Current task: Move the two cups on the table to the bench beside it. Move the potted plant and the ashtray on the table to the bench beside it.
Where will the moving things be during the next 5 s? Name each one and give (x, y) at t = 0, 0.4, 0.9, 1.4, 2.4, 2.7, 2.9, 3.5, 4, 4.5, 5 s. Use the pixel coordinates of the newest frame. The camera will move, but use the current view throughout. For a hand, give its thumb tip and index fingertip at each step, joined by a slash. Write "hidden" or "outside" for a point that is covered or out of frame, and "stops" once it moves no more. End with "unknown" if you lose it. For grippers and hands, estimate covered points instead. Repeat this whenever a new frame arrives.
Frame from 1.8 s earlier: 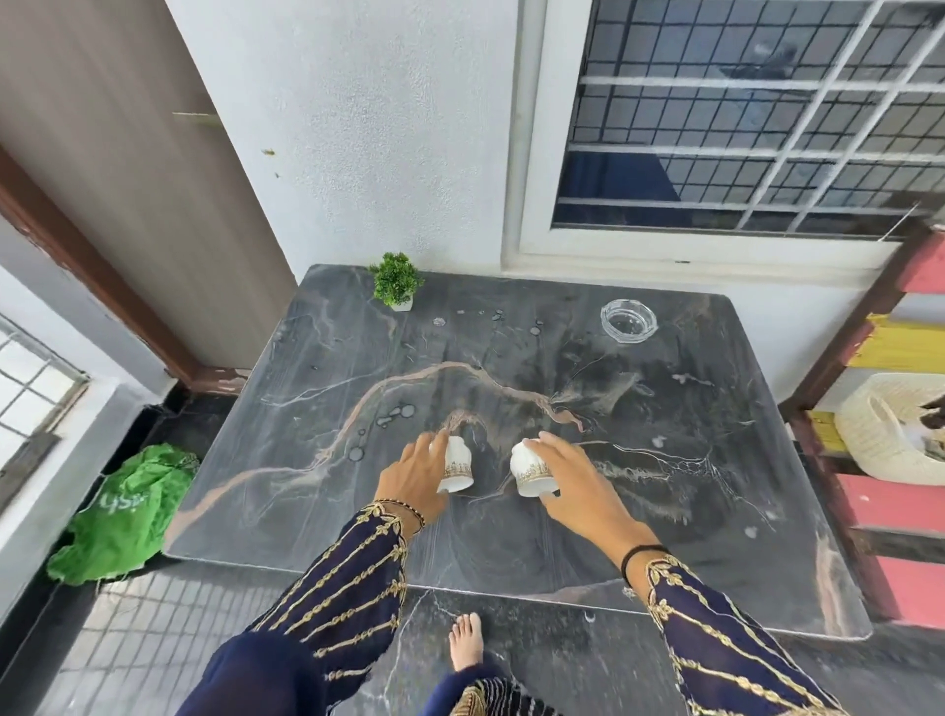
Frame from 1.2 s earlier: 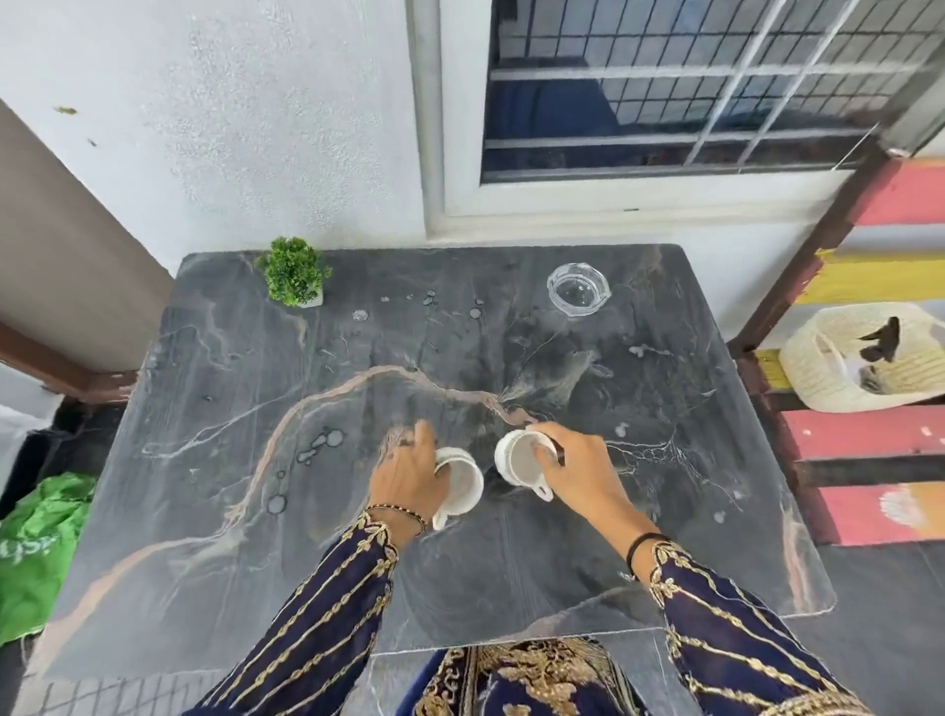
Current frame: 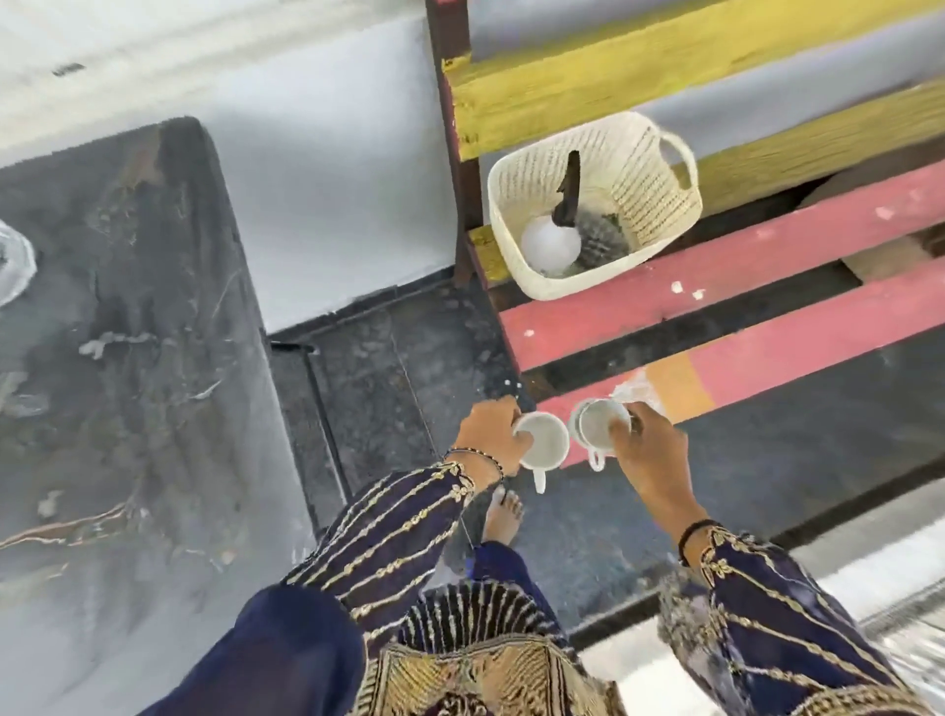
white cup: (540, 441) (587, 425) (597, 422) stops
white cup: (600, 425) (633, 404) (642, 402) stops
small potted plant: outside outside outside outside outside outside outside outside outside outside (196, 389)
glass ashtray: (9, 263) (9, 263) (9, 263) (9, 263) (9, 263) (9, 263) (9, 263) outside (2, 282) (185, 337) (345, 396)
left hand: (522, 433)/(517, 422) (572, 419)/(563, 409) (588, 419)/(576, 408) (569, 386)/(551, 384) outside outside outside outside outside outside (176, 437)/(172, 382)
right hand: (620, 421)/(616, 417) (652, 407)/(651, 401) (661, 402)/(660, 400) (623, 379)/(625, 364) outside outside outside outside (22, 267)/(49, 288) (230, 313)/(254, 330) (399, 394)/(408, 405)

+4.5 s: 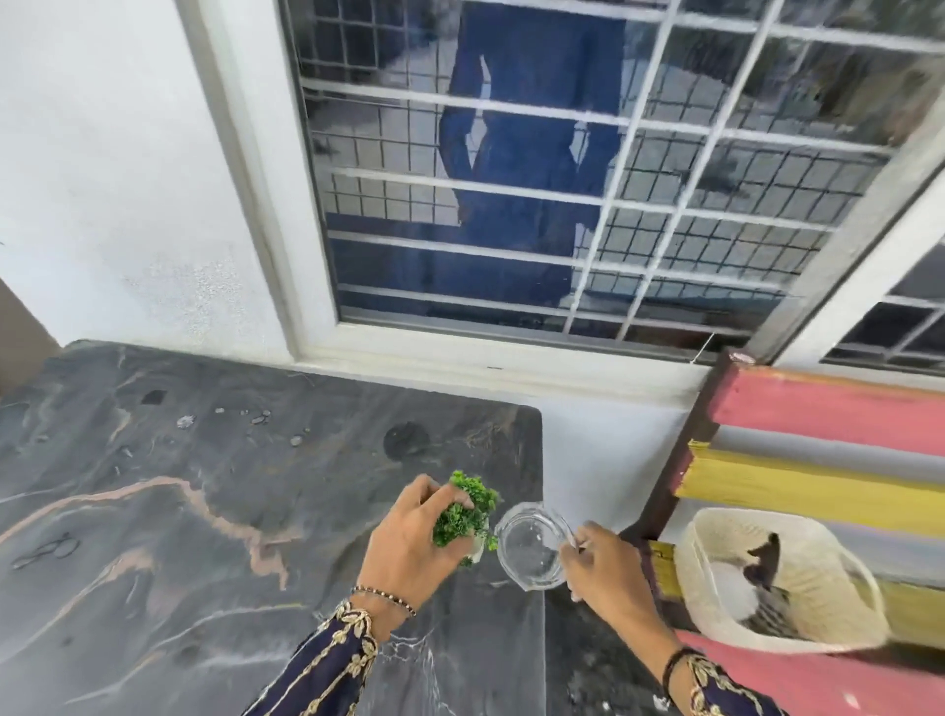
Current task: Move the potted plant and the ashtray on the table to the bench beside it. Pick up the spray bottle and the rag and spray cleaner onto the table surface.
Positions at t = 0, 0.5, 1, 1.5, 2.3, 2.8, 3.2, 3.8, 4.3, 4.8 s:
small potted plant: (467, 515) (576, 594) (757, 693) outside (908, 705) (910, 703) (924, 708) (904, 704) stops
glass ashtray: (534, 546) (640, 649) outside outside outside outside outside outside outside hidden
white spray bottle with black nozzle: (741, 582) (741, 582) (741, 582) (741, 582) (741, 582) (741, 582) (741, 582) (741, 582) (775, 579) (830, 572)
left hand: (475, 536)/(472, 506) (584, 625)/(589, 589) outside/(783, 685) outside outside/(917, 700) outside/(918, 696) outside/(929, 687) (801, 583)/(768, 555) (830, 565)/(814, 576) (740, 582)/(719, 558)
right hand: (566, 546)/(577, 564) (673, 669)/(679, 682) outside outside outside outside outside (794, 609)/(797, 588) (774, 564)/(789, 554) (843, 550)/(846, 542)

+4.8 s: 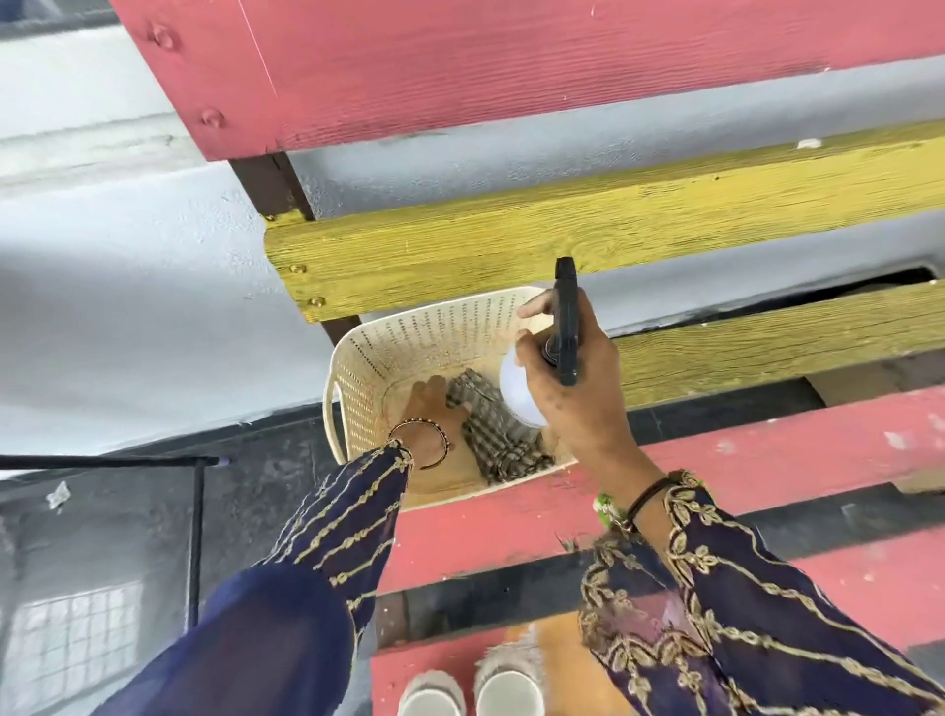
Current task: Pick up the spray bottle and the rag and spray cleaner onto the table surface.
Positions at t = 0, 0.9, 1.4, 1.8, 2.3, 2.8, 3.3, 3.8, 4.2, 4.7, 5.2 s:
white spray bottle with black nozzle: (542, 366) (514, 381) outside hidden hidden outside outside hidden outside outside outside
checkered rag: (496, 428) (383, 470) hidden hidden hidden hidden hidden hidden hidden hidden hidden
left hand: (462, 407)/(446, 380) (393, 375)/(369, 359) unknown
right hand: (527, 336)/(531, 319) (451, 293)/(460, 300) unknown

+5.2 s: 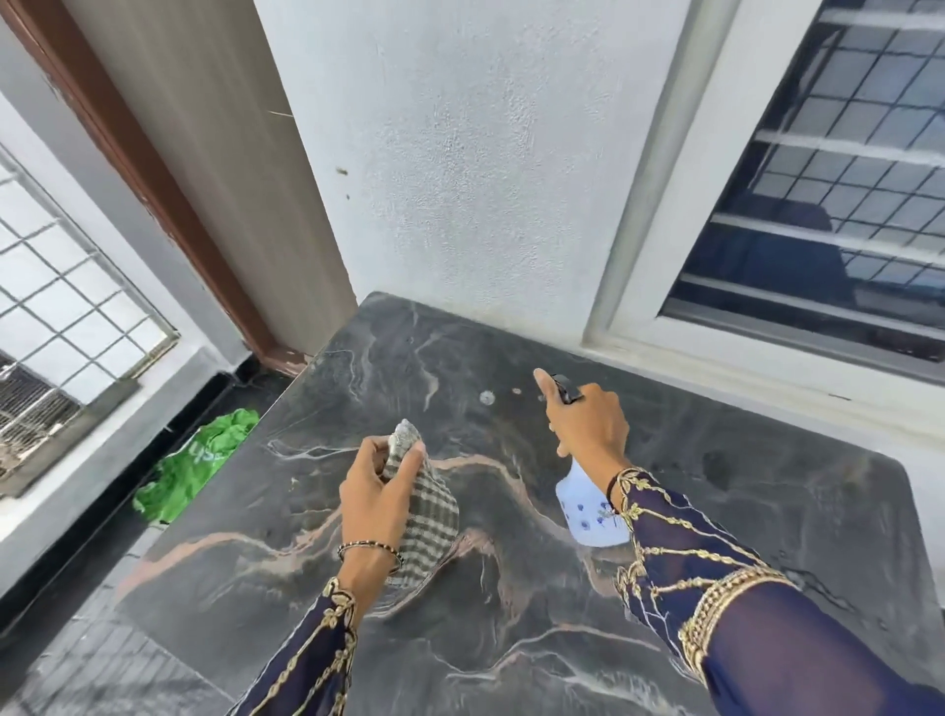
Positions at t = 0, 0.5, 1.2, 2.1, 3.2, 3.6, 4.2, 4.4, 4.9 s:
white spray bottle with black nozzle: (588, 487) (753, 582) outside outside outside outside outside outside outside
checkered rag: (421, 514) (476, 532) outside outside (806, 623) (899, 608) outside outside outside
left hand: (419, 445)/(411, 454) (483, 462)/(468, 474) (321, 654)/(302, 655) outside (809, 544)/(786, 548) (909, 537)/(886, 540) outside outside outside
right hand: (539, 368)/(562, 420) (699, 428)/(706, 494) outside outside (898, 515)/(896, 554) outside outside outside outside

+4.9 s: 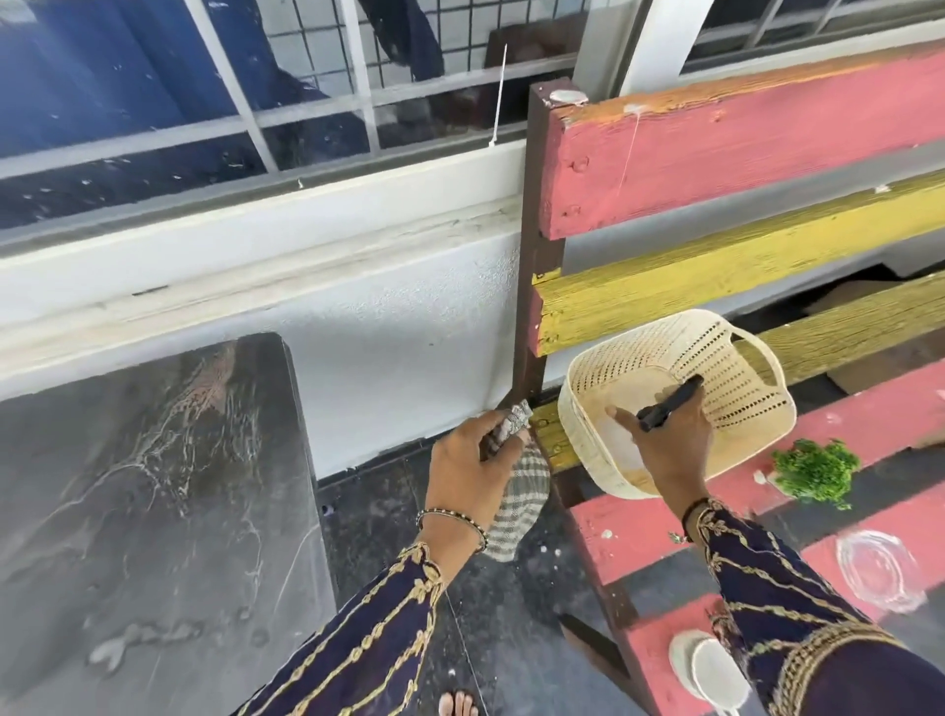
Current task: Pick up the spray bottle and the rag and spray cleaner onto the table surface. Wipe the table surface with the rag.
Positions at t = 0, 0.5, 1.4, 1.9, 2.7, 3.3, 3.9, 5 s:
checkered rag: (515, 484) (501, 537) hidden hidden outside hidden outside outside
left hand: (522, 430)/(508, 406) (495, 466)/(485, 438) unknown
right hand: (607, 413)/(669, 399) (620, 450)/(671, 420) unknown

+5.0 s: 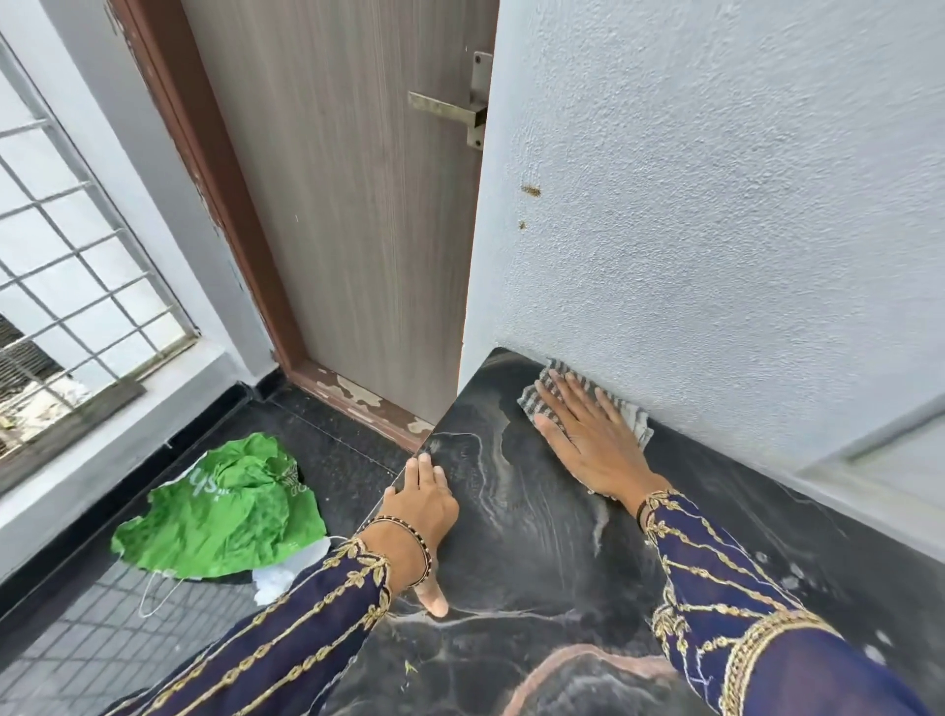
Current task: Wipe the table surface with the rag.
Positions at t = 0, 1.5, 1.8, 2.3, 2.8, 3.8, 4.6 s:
checkered rag: (586, 409) outside (595, 606) (624, 441) (737, 485) outside outside
left hand: (437, 575)/(434, 459) outside (543, 658)/(532, 584) (570, 613)/(529, 468) (573, 615)/(530, 467) outside outside
right hand: (543, 420)/(544, 378) outside (540, 642)/(521, 579) (577, 456)/(566, 415) (689, 489)/(676, 443) outside outside

